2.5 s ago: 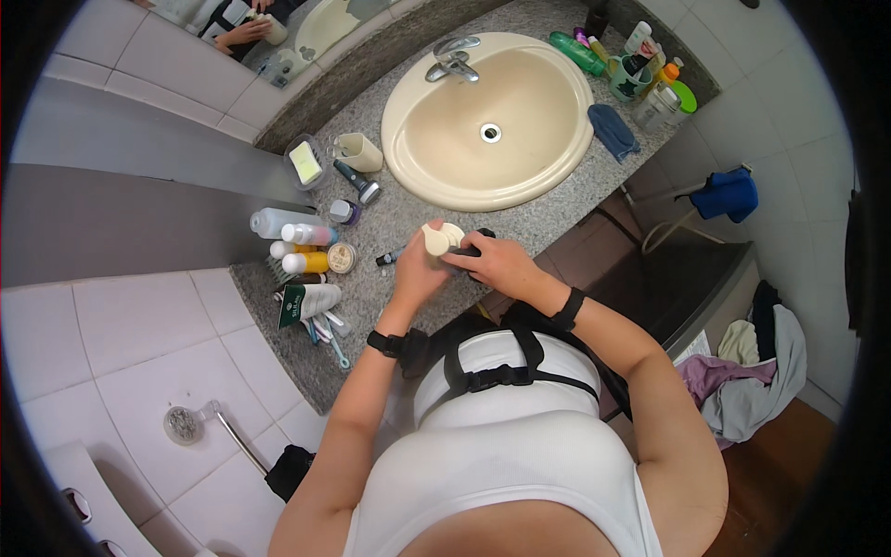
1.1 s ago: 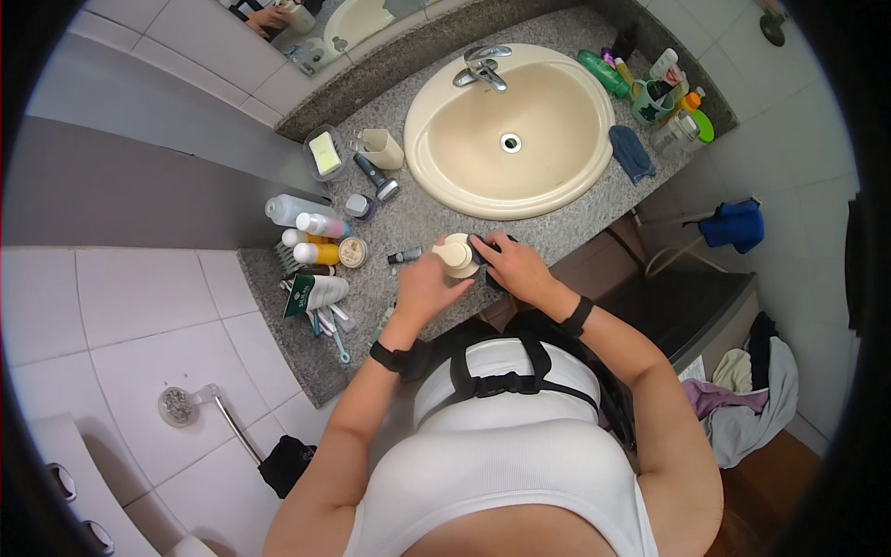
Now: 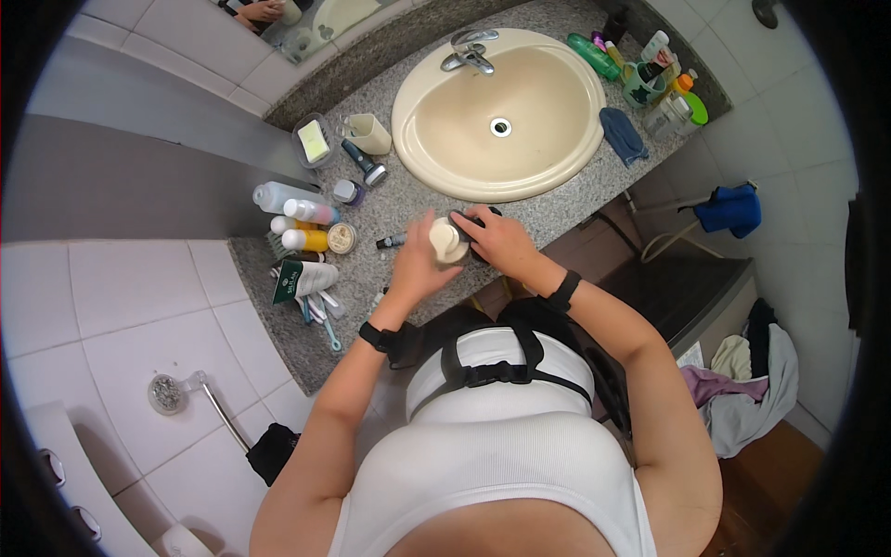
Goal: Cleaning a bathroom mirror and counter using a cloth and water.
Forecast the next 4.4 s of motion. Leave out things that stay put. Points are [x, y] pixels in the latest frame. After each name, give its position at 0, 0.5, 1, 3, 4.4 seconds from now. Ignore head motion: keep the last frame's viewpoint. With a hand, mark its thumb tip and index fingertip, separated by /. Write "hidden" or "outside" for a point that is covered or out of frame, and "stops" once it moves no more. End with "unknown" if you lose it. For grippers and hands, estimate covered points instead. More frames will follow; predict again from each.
cream pump bottle: [447, 240] [432, 232] [438, 222] [438, 226] [443, 236]
dark gray cloth: [476, 231] [464, 230] [464, 232] [485, 254] [496, 261]
left hand: [456, 263]/[427, 211] [452, 247]/[426, 210] [449, 234]/[428, 204] [446, 236]/[430, 210] [452, 249]/[434, 223]
right hand: [474, 243]/[455, 218] [469, 243]/[450, 216] [460, 254]/[437, 234] [487, 255]/[464, 236] [491, 251]/[470, 232]

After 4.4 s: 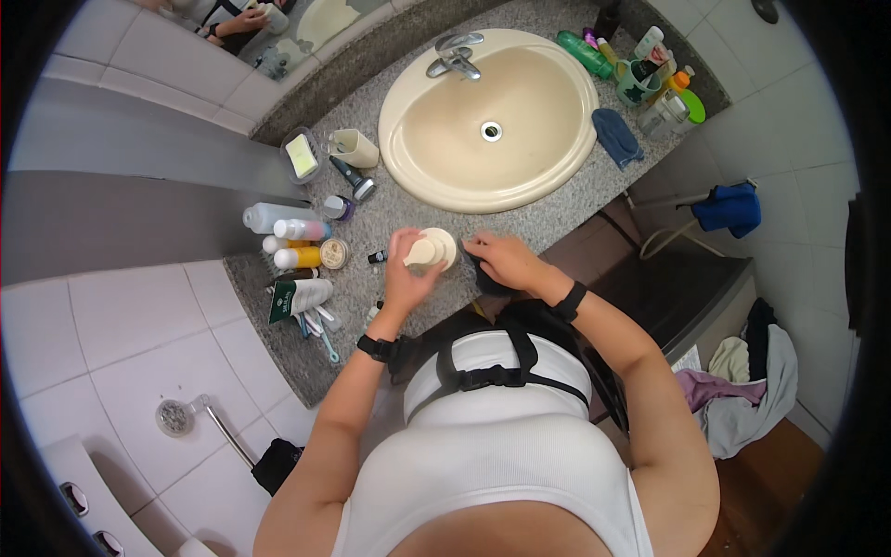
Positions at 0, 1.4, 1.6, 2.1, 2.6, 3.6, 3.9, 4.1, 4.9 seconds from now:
cream pump bottle: [433, 251] [408, 243] [406, 245] [409, 236] [416, 242] [406, 253] [402, 244] [400, 240] [407, 240]
dark gray cloth: [487, 273] [451, 267] [451, 272] [456, 275] [454, 255] [452, 274] [459, 252] [447, 246] [461, 249]
left hand: [443, 263]/[423, 238] [425, 245]/[401, 229] [423, 246]/[399, 229] [424, 238]/[398, 224] [417, 259]/[402, 221] [401, 262]/[386, 236] [389, 245]/[375, 231] [392, 240]/[380, 229] [406, 234]/[390, 228]
right hand: [482, 262]/[461, 245] [444, 260]/[435, 227] [445, 258]/[437, 229] [450, 253]/[444, 234] [454, 257]/[447, 225] [453, 252]/[442, 233] [462, 255]/[451, 221] [431, 263]/[419, 229] [444, 266]/[432, 230]

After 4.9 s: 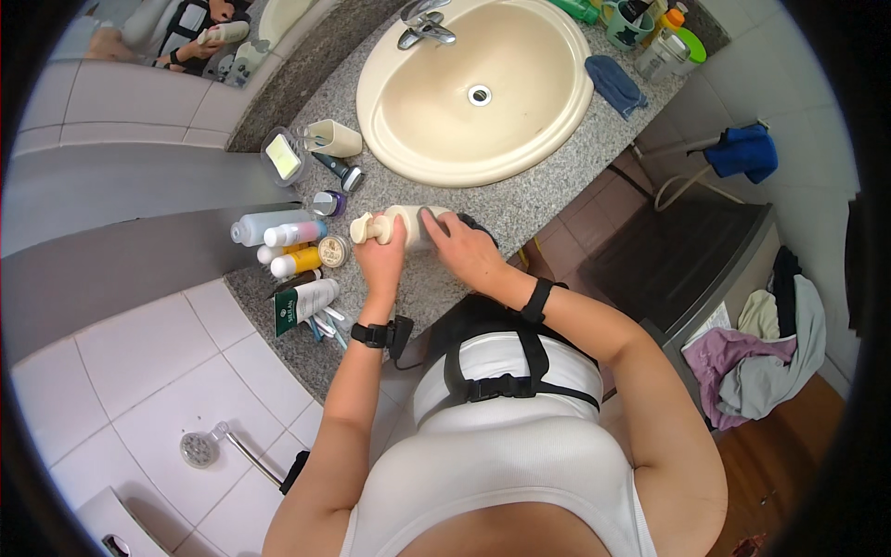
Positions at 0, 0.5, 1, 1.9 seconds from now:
cream pump bottle: [404, 226] [419, 235] [403, 234] [392, 227]
dark gray cloth: [462, 227] [476, 242] [438, 217] [434, 222]
right hand: [448, 247]/[429, 212] [472, 229]/[458, 205] [447, 240]/[427, 209] [445, 248]/[412, 243]

